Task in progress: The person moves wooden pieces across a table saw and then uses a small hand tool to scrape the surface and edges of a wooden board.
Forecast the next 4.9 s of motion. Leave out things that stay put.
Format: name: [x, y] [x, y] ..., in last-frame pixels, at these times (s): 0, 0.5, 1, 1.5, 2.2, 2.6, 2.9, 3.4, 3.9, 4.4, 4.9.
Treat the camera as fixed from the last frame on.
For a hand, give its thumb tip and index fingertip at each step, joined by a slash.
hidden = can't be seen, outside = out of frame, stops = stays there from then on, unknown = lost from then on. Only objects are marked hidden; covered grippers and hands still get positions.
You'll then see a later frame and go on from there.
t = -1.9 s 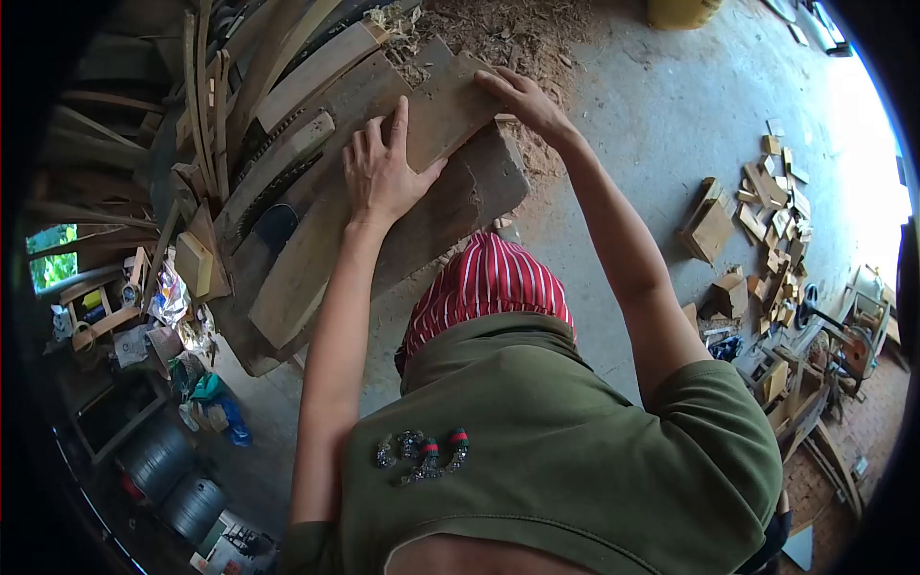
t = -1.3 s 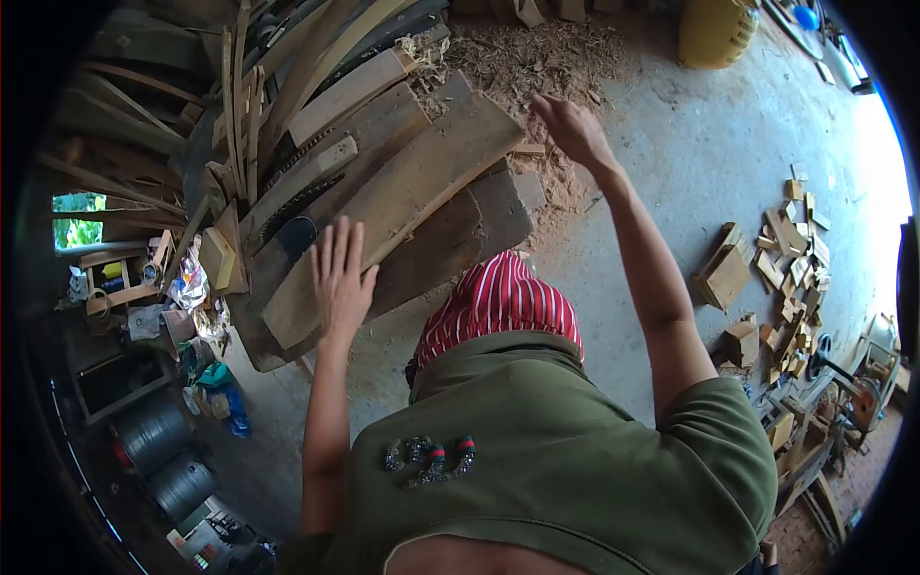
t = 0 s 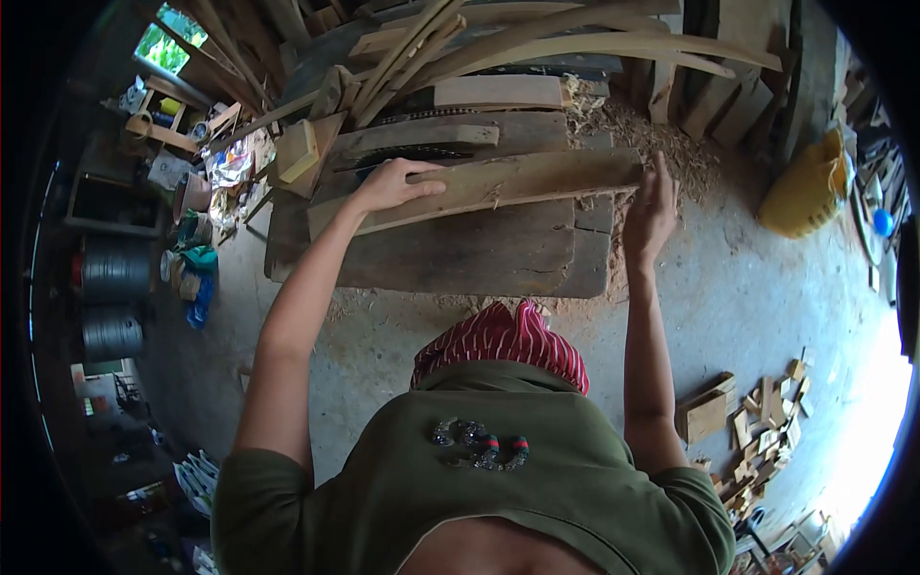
wide curved wooden board: [477, 184] [478, 188] [478, 188] [470, 225] [462, 235] [446, 236] stops
long wooden-handled file: hidden hidden hidden hidden hidden hidden hidden [397, 102] [386, 106] [318, 212] [311, 207]
left hand: [445, 192]/[442, 171] [381, 147]/[393, 138] [348, 245]/[343, 217] [315, 246]/[310, 237] [345, 228]/[340, 219] [344, 226]/[341, 220] [351, 212]/[345, 211] [349, 208]/[343, 208] [328, 199]/[328, 185] [314, 201]/[315, 200] [290, 222]/[295, 213]
right hand: [649, 175]/[659, 156] [390, 266]/[376, 231] [470, 211]/[457, 179] [517, 240]/[517, 214] [375, 183]/[364, 158] [353, 191]/[350, 189] [392, 118]/[409, 103] [389, 99]/[400, 93] [407, 89]/[413, 91] [342, 192]/[336, 173] [357, 181]/[351, 172]

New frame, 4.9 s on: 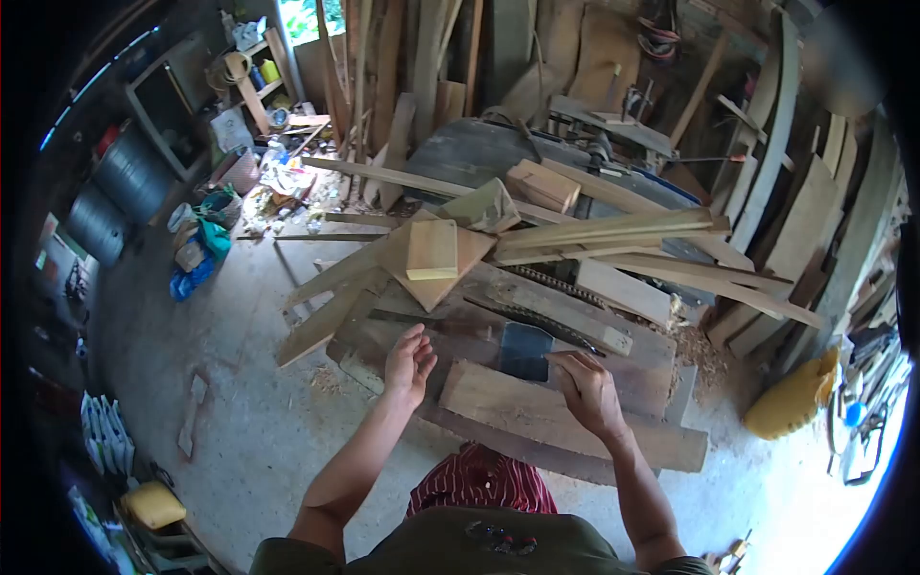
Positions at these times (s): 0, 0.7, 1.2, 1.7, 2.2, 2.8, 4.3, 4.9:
small scraping knife: hidden [584, 155] [601, 166] [606, 165] [569, 118] [498, 288] [587, 458] [489, 445]
left hand: [416, 336]/[420, 326] [407, 298]/[401, 274] [405, 303]/[401, 283] [402, 310]/[395, 298] [405, 298]/[404, 282] [390, 305]/[386, 285] [465, 433]/[455, 368] [466, 434]/[454, 372]
right hand: [562, 370]/[555, 356] [565, 175]/[568, 175] [596, 172]/[601, 170] [607, 172]/[609, 170] [568, 124]/[572, 121] [516, 319]/[525, 279] [576, 477]/[598, 454] [494, 469]/[504, 442]

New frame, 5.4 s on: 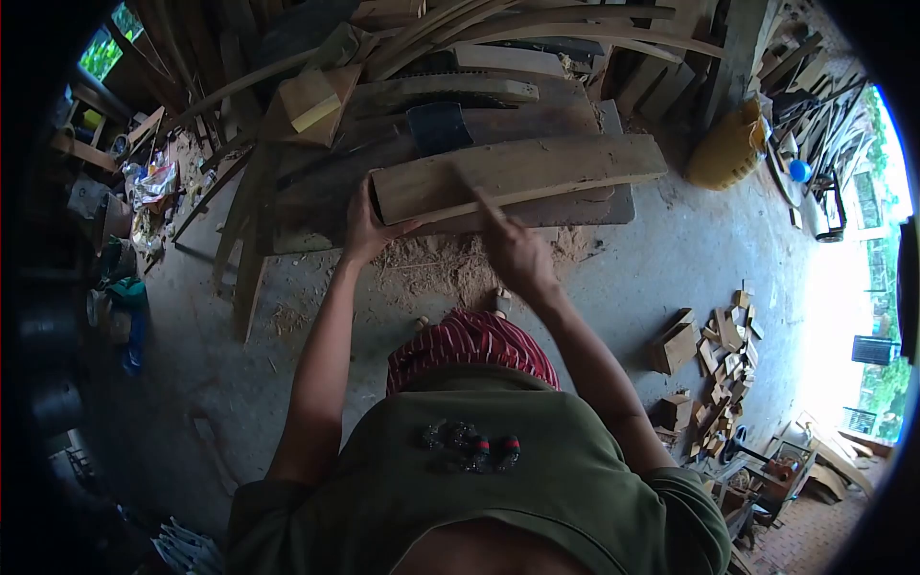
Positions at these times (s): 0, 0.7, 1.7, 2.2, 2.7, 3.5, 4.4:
wide curved wooden board: [520, 171] [526, 170] [557, 168] [575, 164] [582, 166] [583, 168] [565, 173]
small scraping knife: [477, 194] [490, 181] [606, 169] [586, 174] [647, 177] [664, 156] [663, 162]
left hand: [421, 221]/[379, 169] [421, 223]/[381, 170] [419, 213]/[380, 164] [417, 168]/[406, 158] [413, 168]/[405, 159] [414, 168]/[406, 158] [400, 171]/[385, 153]
right hand: [489, 230]/[482, 195] [502, 207]/[493, 162] [608, 192]/[610, 161] [603, 212]/[609, 175] [649, 205]/[652, 176] [662, 178]/[666, 154] [657, 182]/[661, 163]

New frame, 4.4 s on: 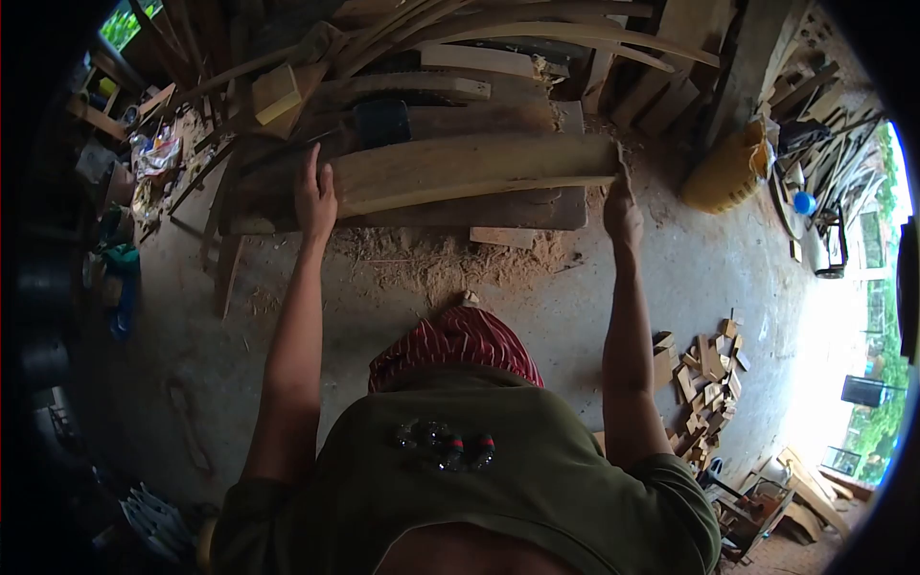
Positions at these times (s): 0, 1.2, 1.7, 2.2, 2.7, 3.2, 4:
wide curved wooden board: [474, 167] [449, 168] [452, 167] [455, 168] [457, 165] [439, 166] [425, 170]
small scraping knife: [621, 165] [518, 183] [508, 179] [534, 181] [513, 168] [418, 174] [399, 172]
left hand: [327, 164]/[318, 147] [307, 190]/[311, 178] [308, 191]/[310, 179] [305, 192]/[309, 182] [306, 192]/[307, 187] [306, 191]/[311, 179] [305, 195]/[310, 172]
right hand: [612, 186]/[619, 166] [527, 206]/[536, 179] [502, 203]/[513, 176] [520, 206]/[527, 176] [510, 202]/[515, 162] [419, 202]/[422, 174] [397, 203]/[403, 169]

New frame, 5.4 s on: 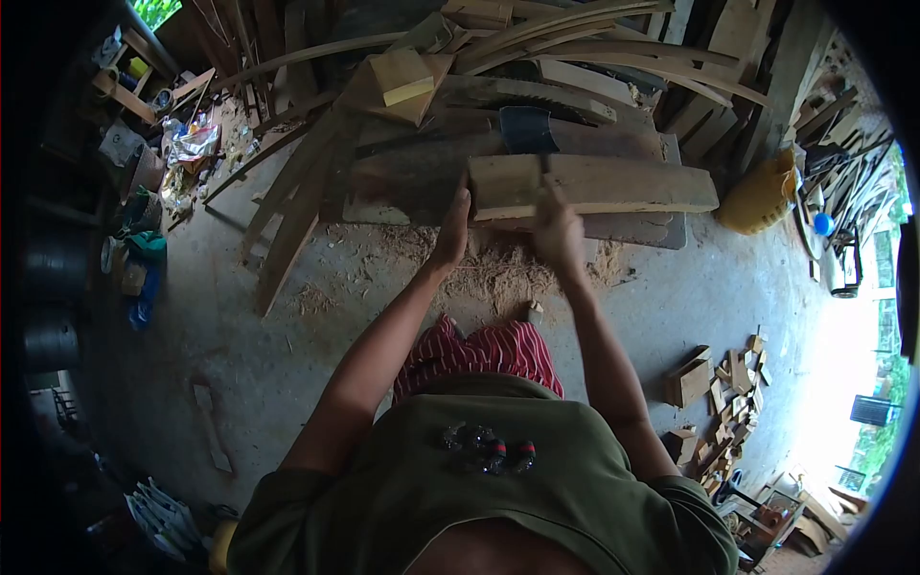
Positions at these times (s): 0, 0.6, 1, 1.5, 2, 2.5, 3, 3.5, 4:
small scraping knife: [548, 178] [527, 181] [605, 200] [522, 210] [488, 218] [552, 197] [655, 203] [588, 202] [662, 192]
left hand: [462, 191]/[466, 173] [448, 185]/[471, 174] [447, 188]/[465, 177] [445, 186]/[468, 176] [417, 191]/[433, 178] [417, 189]/[430, 179] [513, 215]/[462, 152] [515, 213]/[475, 153] [512, 215]/[473, 155]
right hand: [536, 200]/[539, 180] [511, 199]/[525, 166] [592, 225]/[605, 201] [516, 250]/[529, 213] [499, 259]/[512, 218] [542, 238]/[565, 204] [646, 229]/[662, 200] [603, 247]/[593, 204] [665, 222]/[668, 190]

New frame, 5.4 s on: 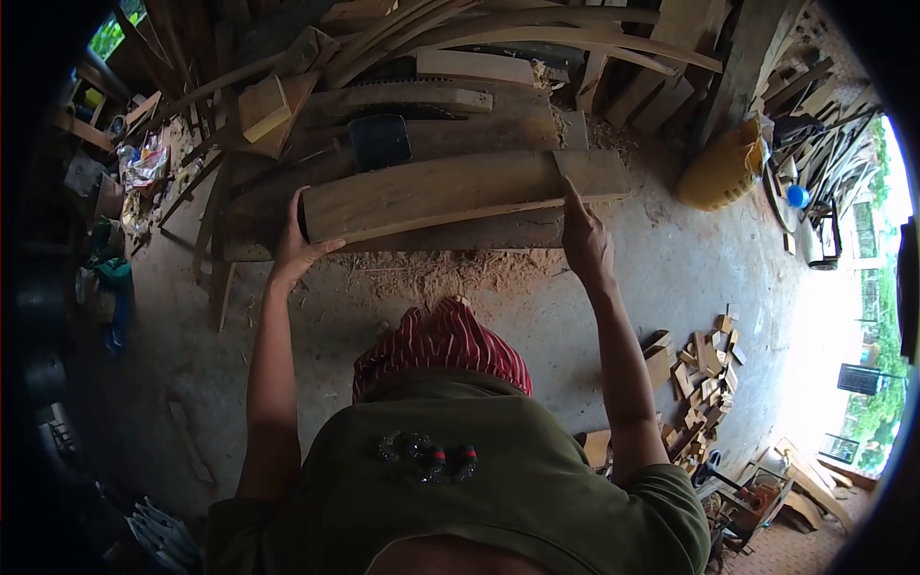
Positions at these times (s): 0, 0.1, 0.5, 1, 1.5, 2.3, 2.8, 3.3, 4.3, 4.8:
wide curved wooden board: [467, 190] [462, 191] [474, 188] [474, 190] [466, 182] [460, 185] [465, 183] [478, 181] [486, 180] [478, 183]
small scraping knife: [563, 178] [608, 180] [646, 189] [640, 169] [502, 197] [508, 187] [528, 177] [595, 157] [611, 158] [611, 154]
left hand: [346, 242]/[307, 184] [346, 246]/[307, 188] [344, 244]/[307, 184] [320, 220]/[310, 214] [325, 213]/[307, 223] [353, 244]/[319, 209] [352, 240]/[317, 208] [334, 230]/[319, 209] [320, 225]/[315, 212] [320, 225]/[313, 210]
right hand: [579, 211]/[578, 176] [613, 207]/[612, 178] [642, 201]/[651, 181] [634, 171]/[644, 154] [501, 213]/[493, 179] [518, 219]/[512, 183] [547, 212]/[542, 176] [602, 184]/[601, 153] [613, 183]/[614, 155] [608, 164]/[607, 135]

